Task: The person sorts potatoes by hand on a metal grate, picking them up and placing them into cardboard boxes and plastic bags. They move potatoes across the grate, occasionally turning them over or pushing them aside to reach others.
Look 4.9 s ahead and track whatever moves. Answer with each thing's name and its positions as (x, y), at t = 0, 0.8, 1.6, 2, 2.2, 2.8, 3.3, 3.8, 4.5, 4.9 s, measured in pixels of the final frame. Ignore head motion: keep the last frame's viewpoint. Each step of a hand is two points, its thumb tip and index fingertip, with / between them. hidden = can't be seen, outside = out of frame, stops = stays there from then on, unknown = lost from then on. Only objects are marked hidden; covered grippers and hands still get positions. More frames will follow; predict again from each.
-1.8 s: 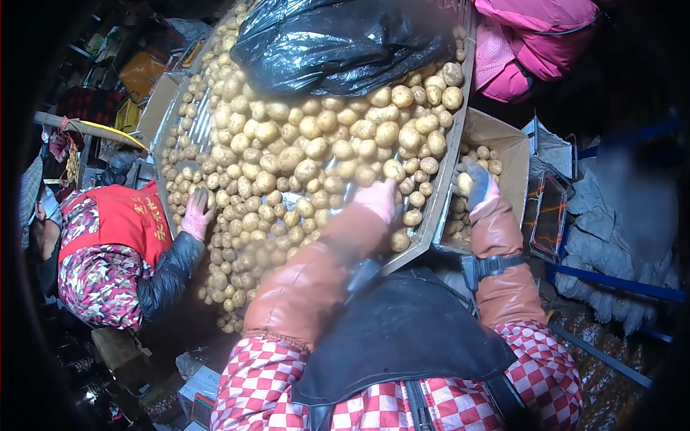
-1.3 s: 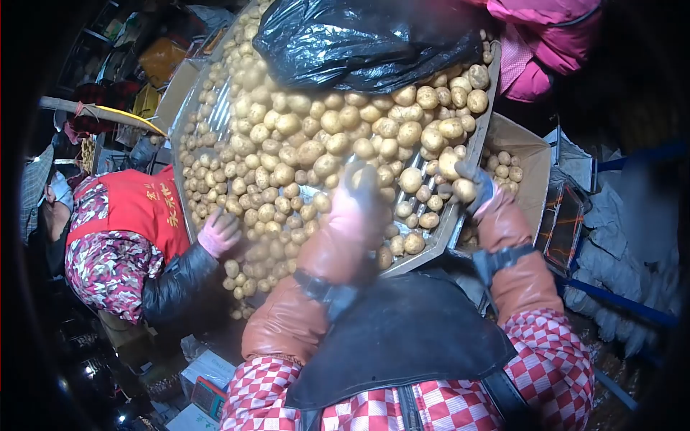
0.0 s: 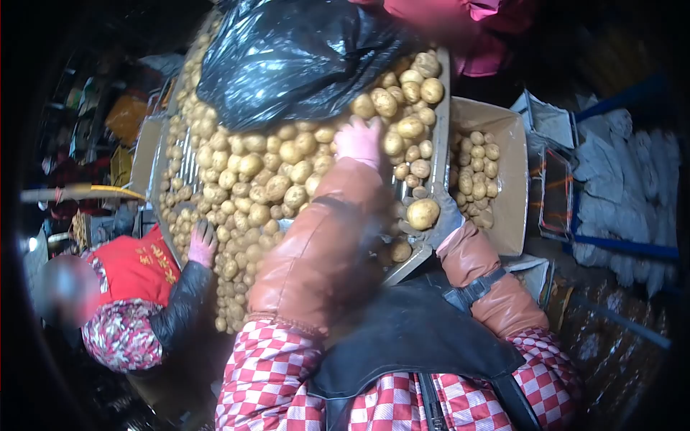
large oval yellow potato: (423, 213) (452, 230) (561, 185) hidden hidden hidden hidden hidden hidden hidden
round yellow potato: hidden (441, 203) (539, 177) hidden hidden hidden hidden hidden hidden hidden
round yellow potato: hidden hidden (387, 154) (503, 215) (563, 197) hidden hidden hidden hidden hidden
left hand: (371, 139)/(374, 122) (383, 122)/(378, 99) (399, 158)/(384, 129) (401, 259)/(399, 233) (309, 260)/(302, 247) (301, 319)/(294, 309) (265, 335)/(251, 327) (266, 318)/(254, 308) (246, 310)/(234, 302) (247, 248)/(244, 237)
right hand: (437, 181)/(416, 189) (466, 191)/(429, 184) (567, 193)/(547, 188) (521, 204)/(503, 197) (571, 189)/(557, 181) (348, 219)/(345, 222) (330, 250)/(335, 247) (298, 299)/(294, 298) (256, 283)/(257, 276) (255, 269)/(256, 265)

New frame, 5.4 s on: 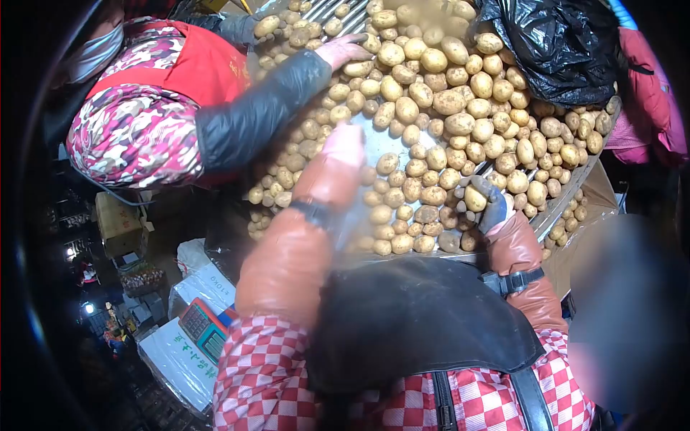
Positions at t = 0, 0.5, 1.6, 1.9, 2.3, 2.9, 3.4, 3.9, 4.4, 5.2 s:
left hand: (360, 140)/(361, 137) (385, 193)/(386, 186) (392, 162)/(385, 153) (442, 200)/(437, 189) (422, 231)/(418, 220) (491, 232)/(493, 209) (466, 240)/(480, 228) (448, 203)/(463, 187) (469, 204)/(471, 184) (452, 201)/(454, 198)
right hand: (477, 174)/(465, 181) (471, 182)/(457, 187) (488, 172)/(470, 168) (464, 201)/(452, 186) (481, 202)/(466, 192) (520, 218)/(499, 213) (556, 302)/(554, 295) (513, 182)/(516, 171) (538, 190)/(530, 170) (510, 194)/(512, 170)

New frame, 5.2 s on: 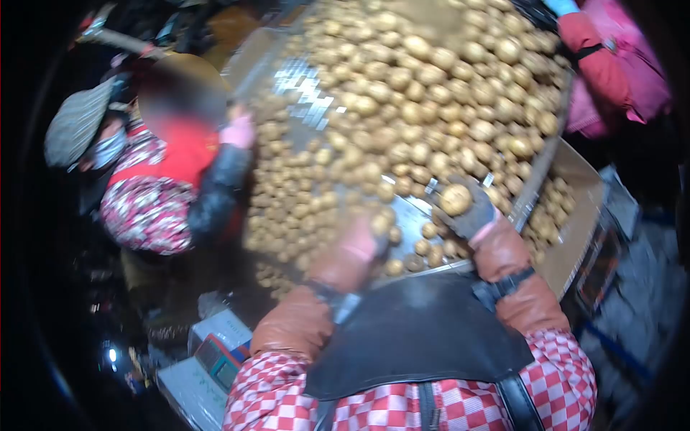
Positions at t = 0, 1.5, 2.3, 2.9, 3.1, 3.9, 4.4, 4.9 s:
oval speckled potato: hidden hidden (327, 174) (327, 174) (334, 171) (357, 160) (365, 150) (411, 188)
oval yellow potato: hidden hidden hidden hidden hidden (405, 200) (403, 200) (430, 230)
large oval yellow potato: hidden hidden (354, 156) (354, 156) (354, 156) (366, 176) (383, 196) (403, 223)
pale yellow potato: hidden hidden hidden (322, 157) (322, 157) (322, 157) (333, 139) (402, 189)
left hand: (392, 224)/(396, 221) (375, 234)/(376, 209) (349, 264)/(339, 241) (349, 262)/(338, 243) (342, 262)/(338, 245) (363, 178)/(360, 163) (342, 143)/(331, 127) (410, 200)/(416, 178)
right hand: (444, 205)/(446, 183) (607, 292)/(604, 284) (433, 182)/(439, 163) (392, 166)/(389, 136) (378, 159)/(370, 129) (405, 155)/(383, 163) (407, 153)/(384, 159) (431, 175)/(403, 178)

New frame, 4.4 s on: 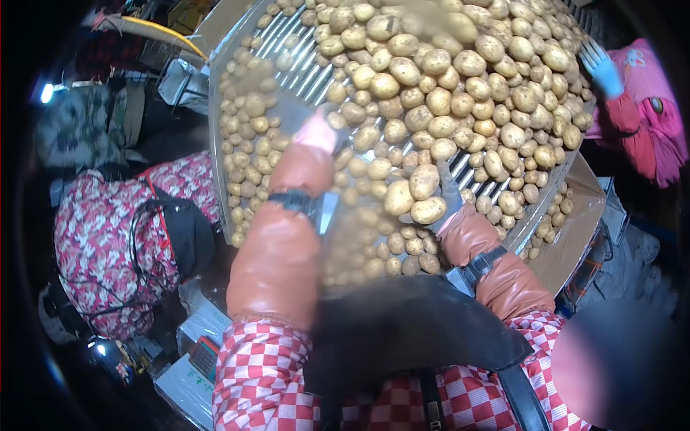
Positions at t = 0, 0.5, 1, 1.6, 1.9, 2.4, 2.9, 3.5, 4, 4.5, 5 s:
oval speckled potato: (424, 181) (496, 263) (587, 304) hidden hidden hidden hidden hidden hidden hidden hidden
oval yellow potato: (428, 210) (461, 253) (546, 304) hidden hidden hidden hidden hidden hidden hidden hidden
large oval yellow potato: (399, 197) (426, 235) (537, 277) hidden hidden hidden hidden hidden hidden hidden hidden
pale yellow potato: (336, 121) (432, 201) (562, 261) hidden hidden hidden hidden hidden hidden hidden hidden
left hand: (351, 130)/(335, 106) (445, 222)/(450, 191) (525, 243)/(522, 233) (389, 223)/(384, 209) (349, 253)/(340, 233) (331, 270)/(329, 248) (269, 209)/(255, 195) (297, 236)/(290, 220) (351, 241)/(348, 226) (313, 237)/(305, 215) (412, 243)/(418, 214)
right hand: (437, 156)/(407, 158) (471, 195)/(436, 192) (576, 280)/(565, 257) (595, 261)/(594, 243) (490, 209)/(475, 200) (327, 133)/(332, 129) (406, 197)/(413, 198) (481, 283)/(480, 277) (394, 238)/(390, 222) (430, 201)/(444, 186) (501, 261)/(494, 221)

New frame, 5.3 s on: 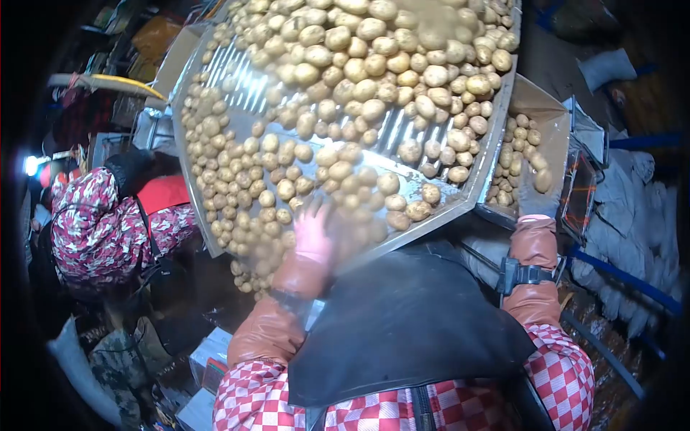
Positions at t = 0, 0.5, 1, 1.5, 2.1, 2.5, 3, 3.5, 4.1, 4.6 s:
oval yellow potato: hidden hidden hidden hidden hidden hidden (380, 166) (489, 179) hidden hidden
round yellow potato: hidden hidden hidden hidden hidden hidden (355, 150) (515, 176) hidden hidden
left hand: (346, 222)/(339, 200) (298, 233)/(295, 226) (314, 181)/(309, 173) (286, 354)/(281, 344) (314, 241)/(309, 227) (343, 165)/(335, 150) (378, 174)/(375, 148) (299, 140)/(289, 144) (314, 125)/(292, 115) (402, 182)/(399, 159)
right hand: (539, 171)/(523, 161) (418, 164)/(413, 155) (460, 174)/(458, 164) (421, 167)/(420, 157) (414, 185)/(411, 164) (459, 179)/(458, 155) (387, 173)/(370, 151) (506, 177)/(501, 160) (481, 162)/(483, 143) (427, 191)/(411, 159)

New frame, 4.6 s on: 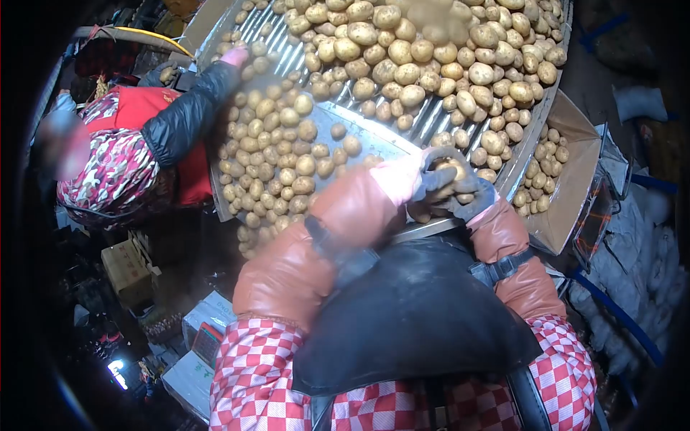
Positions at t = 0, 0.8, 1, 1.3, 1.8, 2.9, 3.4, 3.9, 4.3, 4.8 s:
round speckled potato: (442, 142) (442, 142) (442, 141) (522, 160) hidden hidden hidden hidden hidden hidden
left hand: (439, 175)/(438, 150) (332, 197)/(330, 168) (333, 202)/(327, 175) (327, 212)/(321, 185) (328, 215)/(321, 185) (323, 202)/(314, 176) (327, 218)/(334, 199) (379, 198)/(382, 178) (334, 198)/(316, 167) (338, 217)/(341, 196)
right hand: (459, 189)/(446, 153) (434, 186)/(431, 165) (451, 158)/(437, 131) (503, 157)/(511, 143) (472, 153)/(477, 139) (403, 219)/(402, 201) (545, 201)/(533, 191) (417, 183)/(408, 176) (546, 253)/(541, 248) (493, 183)/(492, 171)

